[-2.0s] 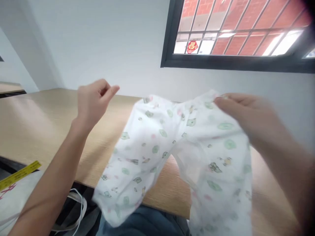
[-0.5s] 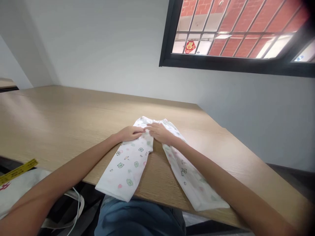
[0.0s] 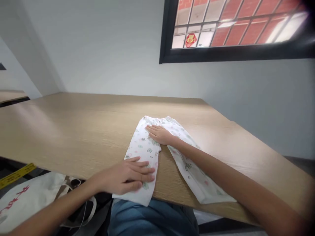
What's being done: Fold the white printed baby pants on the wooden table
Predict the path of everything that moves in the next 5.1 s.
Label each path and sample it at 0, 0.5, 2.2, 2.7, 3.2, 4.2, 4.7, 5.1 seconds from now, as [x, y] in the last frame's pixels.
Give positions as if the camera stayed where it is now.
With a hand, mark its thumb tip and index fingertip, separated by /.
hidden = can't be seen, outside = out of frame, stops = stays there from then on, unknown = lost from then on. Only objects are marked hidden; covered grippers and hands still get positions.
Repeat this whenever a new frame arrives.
white printed baby pants: [157, 146] [166, 144] [155, 143] [142, 156] [141, 158] [141, 158] [142, 155] [142, 152]
right hand: [150, 134]/[145, 129] [168, 122]/[160, 121] [169, 113]/[164, 113] unknown

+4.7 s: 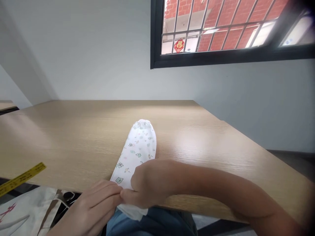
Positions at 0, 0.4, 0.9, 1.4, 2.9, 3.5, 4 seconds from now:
white printed baby pants: [135, 161] [136, 158] [136, 155] [134, 156] [149, 181] [151, 159] [153, 160]

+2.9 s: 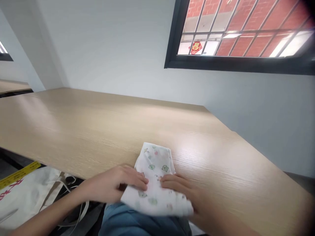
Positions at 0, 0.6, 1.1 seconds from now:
white printed baby pants: [155, 180] [157, 159] [159, 160]
left hand: [137, 196]/[151, 189] [145, 146]/[142, 144] [149, 157]/[150, 145]
right hand: [174, 202]/[160, 187] [171, 150]/[172, 150] [178, 167]/[173, 154]

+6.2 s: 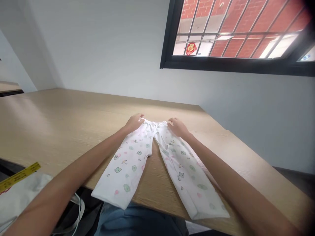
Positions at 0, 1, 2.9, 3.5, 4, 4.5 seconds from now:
white printed baby pants: [157, 144] [155, 147] [160, 146] [132, 155] [170, 168] [170, 164]
left hand: [145, 118]/[145, 117] [154, 116]/[156, 118] [168, 116]/[166, 116] [143, 123]/[142, 123] [165, 124]/[164, 122] [170, 141]/[178, 140]

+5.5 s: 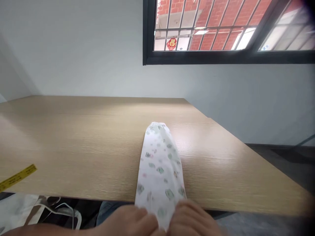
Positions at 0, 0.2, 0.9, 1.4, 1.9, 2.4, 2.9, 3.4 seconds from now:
white printed baby pants: [160, 170] [165, 171] [164, 158] [164, 157] [162, 155] [166, 148] [163, 148] [162, 148]
left hand: [156, 230]/outside [166, 195]/[175, 188] [162, 147]/[171, 137] [144, 126]/[149, 124] [148, 171]/[158, 169] [151, 143]/[154, 146] [149, 141]/[149, 128] [140, 138]/[142, 135]
right hand: outside [189, 209]/[174, 187] [165, 148]/[161, 151] [176, 233]/[158, 210] [184, 177]/[166, 163] [175, 143]/[173, 147] [171, 138]/[173, 132] [188, 147]/[182, 145]

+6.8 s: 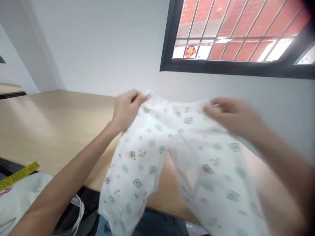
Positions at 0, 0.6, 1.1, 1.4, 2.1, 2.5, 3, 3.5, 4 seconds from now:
white printed baby pants: [178, 144] [156, 147] [156, 149] [156, 149] [153, 149] [153, 153] [155, 157] [155, 156] [154, 153]
left hand: [146, 97]/[144, 103] [143, 121]/[141, 118] [179, 200]/[179, 181] [205, 199]/[191, 170] [167, 165]/[154, 149] [164, 176]/[166, 167] [176, 192]/[180, 182] [208, 198]/[195, 173] [200, 234]/[218, 227]

